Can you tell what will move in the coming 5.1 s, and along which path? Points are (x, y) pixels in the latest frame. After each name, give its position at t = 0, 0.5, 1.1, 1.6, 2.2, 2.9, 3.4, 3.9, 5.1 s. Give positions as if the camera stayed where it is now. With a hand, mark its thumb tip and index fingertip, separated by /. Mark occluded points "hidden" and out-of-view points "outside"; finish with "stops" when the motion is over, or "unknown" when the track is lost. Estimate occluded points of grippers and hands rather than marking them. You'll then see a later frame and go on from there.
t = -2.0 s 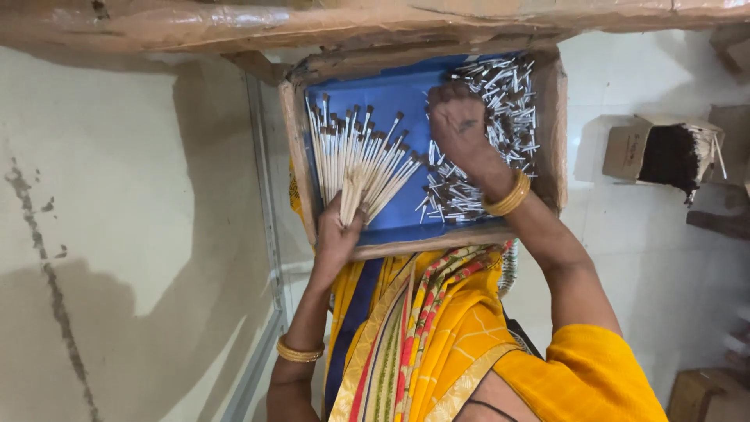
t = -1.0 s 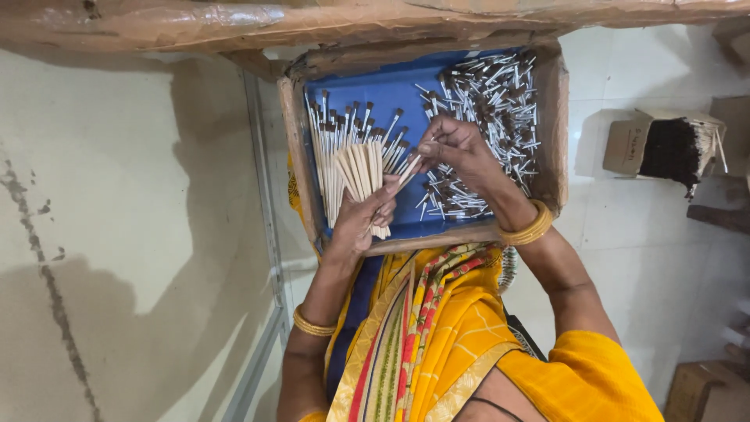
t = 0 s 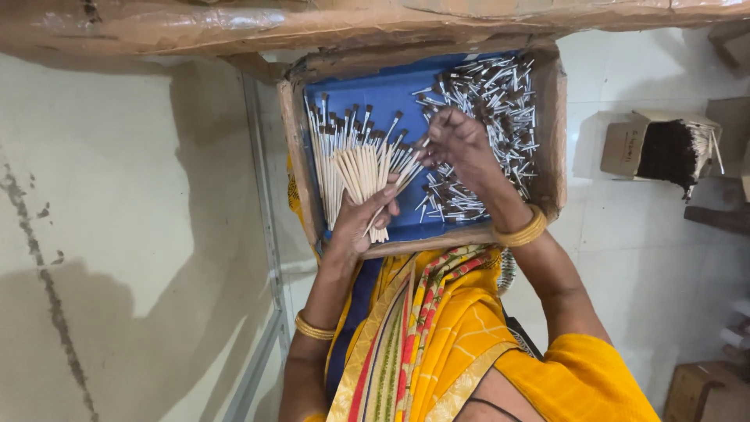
bundle of bare wooden brush handles: (367, 182) (389, 202) (354, 183) (371, 189) (352, 188) (368, 189) (376, 201) (351, 189) (348, 195)
brush head with metal ferrule: (424, 142) (410, 162) hidden hidden hidden hidden hidden hidden hidden
brush head with metal ferrule: hidden hidden (417, 123) (417, 155) hidden hidden hidden hidden hidden
left hand: (393, 190)/(396, 178) (384, 208)/(386, 185) (384, 189)/(383, 177) (393, 196)/(393, 187) (366, 200)/(370, 188) (394, 197)/(398, 187) (374, 206)/(373, 196) (375, 194)/(377, 189) (364, 204)/(366, 194)
right hand: (431, 128)/(429, 126) (415, 144)/(415, 149) (423, 114)/(422, 113) (419, 148)/(421, 150) (433, 109)/(428, 100) (432, 143)/(429, 146) (414, 152)/(415, 159) (434, 94)/(440, 89) (420, 103)/(413, 81)

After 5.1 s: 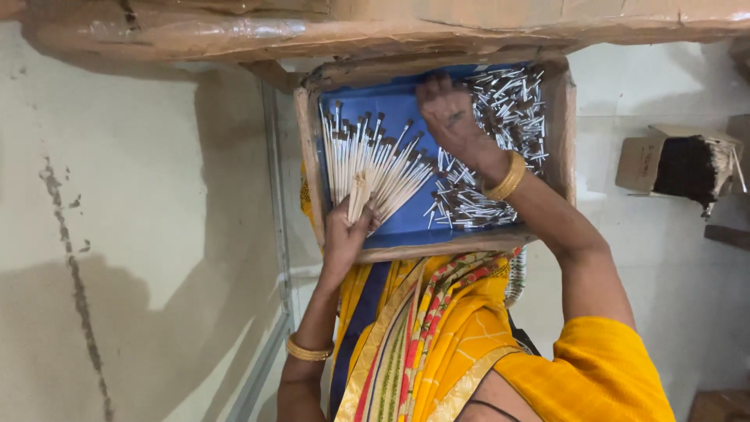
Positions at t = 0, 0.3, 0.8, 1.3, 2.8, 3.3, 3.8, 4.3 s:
bundle of bare wooden brush handles: (357, 197) (361, 185) (371, 190) (372, 187) (365, 183) (377, 184) (367, 188) (374, 187)
brush head with metal ferrule: hidden (423, 137) (428, 161) (424, 150) hidden hidden hidden hidden
brush head with metal ferrule: hidden hidden hidden hidden (443, 129) (434, 159) hidden hidden
left hand: (372, 207)/(375, 196) (386, 195)/(389, 184) (396, 200)/(401, 192) (401, 192)/(403, 184) (393, 190)/(396, 181) (408, 193)/(410, 188) (382, 198)/(386, 187) (399, 192)/(402, 184)
right hand: (430, 110)/(424, 88) (420, 140)/(422, 135) (429, 153)/(434, 153) (420, 162)/(426, 154) (445, 126)/(447, 119) (439, 151)/(442, 153) (461, 106)/(457, 94) (441, 136)/(439, 139)

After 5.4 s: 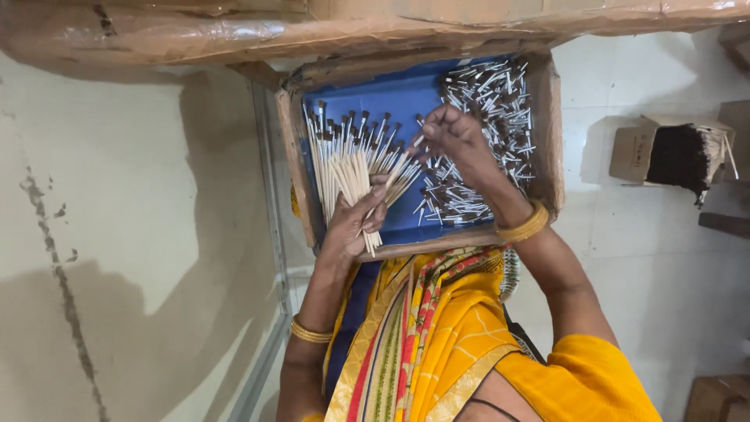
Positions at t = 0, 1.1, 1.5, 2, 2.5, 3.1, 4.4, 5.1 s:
bundle of bare wooden brush handles: (353, 185) (350, 195) (360, 182) (383, 203) (353, 194) (358, 177) (361, 184) (372, 198)
brush head with metal ferrule: hidden hidden (420, 137) (414, 168) hidden hidden hidden hidden
left hand: (381, 190)/(385, 180) (363, 203)/(366, 193) (383, 190)/(389, 180) (389, 209)/(389, 190) (365, 199)/(370, 191) (384, 186)/(390, 175) (384, 193)/(388, 183) (370, 201)/(369, 189)
right hand: (426, 126)/(424, 127) (432, 125)/(434, 118) (427, 126)/(424, 127) (420, 157)/(419, 163) (440, 115)/(431, 100) (426, 116)/(426, 112) (415, 135)/(413, 141) (427, 126)/(434, 126)

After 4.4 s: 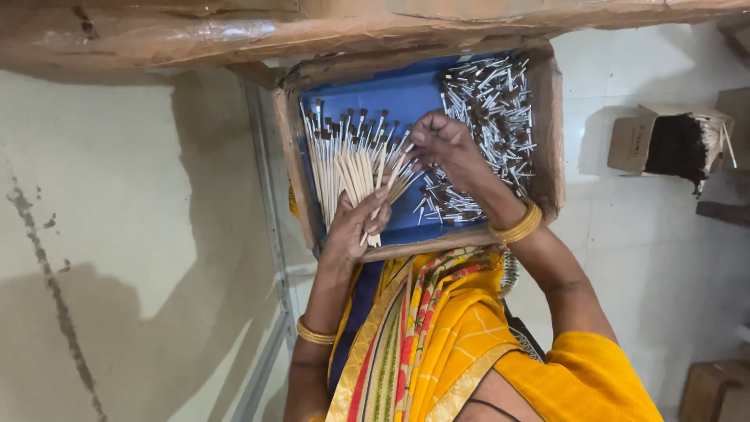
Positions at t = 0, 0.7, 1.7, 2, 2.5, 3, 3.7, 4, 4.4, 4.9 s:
bundle of bare wooden brush handles: (361, 183) (372, 197) (369, 184) (376, 191) (362, 183) (379, 190) (353, 188) (360, 181) (368, 179) (355, 193)
brush head with metal ferrule: hidden hidden hidden hidden (421, 132) (421, 156) hidden hidden hidden hidden
brush head with metal ferrule: hidden hidden hidden hidden hidden hidden hidden (425, 124) (425, 148) hidden
left hand: (384, 191)/(388, 182) (370, 200)/(368, 187) (396, 193)/(400, 181) (367, 203)/(367, 187) (386, 194)/(386, 192) (399, 200)/(400, 190) (366, 195)/(372, 182) (383, 189)/(388, 175) (390, 189)/(398, 182) (366, 204)/(370, 189)
right hand: (415, 133)/(413, 139) (427, 124)/(434, 124) (426, 142)/(429, 144) (416, 137)/(414, 140) (426, 124)/(427, 121) (419, 157)/(420, 158) (440, 107)/(436, 96) (423, 124)/(425, 119) (422, 149)/(421, 150) (462, 107)/(462, 99)

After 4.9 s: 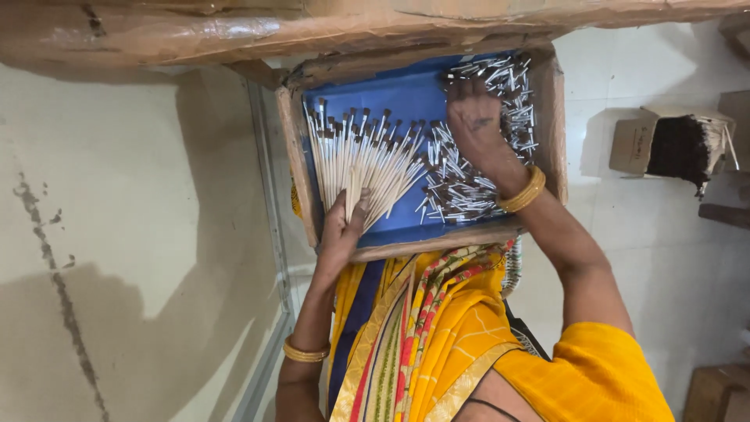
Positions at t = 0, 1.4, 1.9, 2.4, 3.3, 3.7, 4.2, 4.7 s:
bundle of bare wooden brush handles: (353, 193) (377, 193) (364, 181) (368, 181) (354, 188) (368, 185) (365, 184) (374, 191)
brush head with metal ferrule: hidden hidden (433, 122) (426, 158) hidden hidden hidden hidden
brush head with metal ferrule: hidden hidden hidden hidden (423, 125) (424, 157) (416, 149) hidden
left hand: (364, 204)/(368, 189) (372, 201)/(370, 183) (373, 190)/(382, 178) (391, 195)/(400, 187) (377, 198)/(379, 190) (389, 199)/(397, 188) (389, 194)/(397, 183) (361, 201)/(364, 176)
right hand: (459, 106)/(459, 98) (446, 106)/(446, 88) (435, 120)/(436, 116) (429, 144)/(432, 146) (428, 120)/(428, 120) (424, 148)/(425, 151) (416, 152)/(412, 151) (416, 161)/(425, 158)

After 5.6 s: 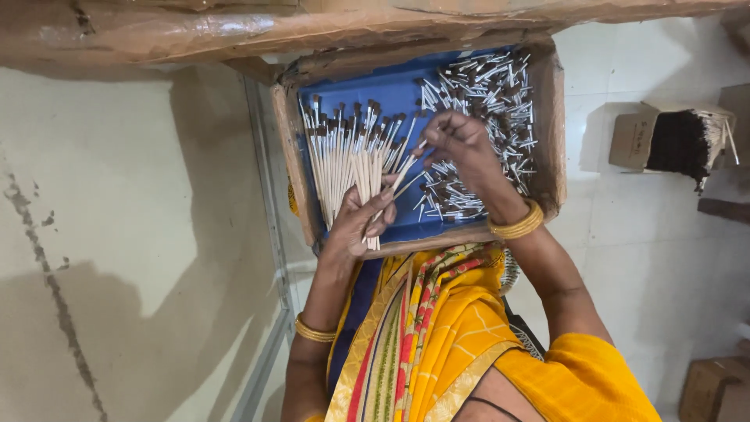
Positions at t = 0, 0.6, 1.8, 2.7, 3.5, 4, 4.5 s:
bundle of bare wooden brush handles: (368, 182) (393, 196) (381, 194) (362, 182) (373, 186) (348, 186) (362, 182)
brush head with metal ferrule: (423, 144) (413, 158) hidden hidden hidden hidden hidden
brush head with metal ferrule: hidden hidden hidden (419, 143) (411, 157) hidden hidden
left hand: (388, 193)/(397, 178) (385, 205)/(391, 184) (392, 195)/(397, 184) (385, 195)/(393, 178) (388, 197)/(392, 184) (360, 192)/(360, 198) (384, 191)/(391, 181)
right hand: (432, 130)/(429, 130) (414, 150)/(415, 155) (415, 147)/(417, 152) (426, 132)/(422, 132) (413, 149)/(414, 154) (421, 107)/(420, 100) (415, 140)/(414, 143)

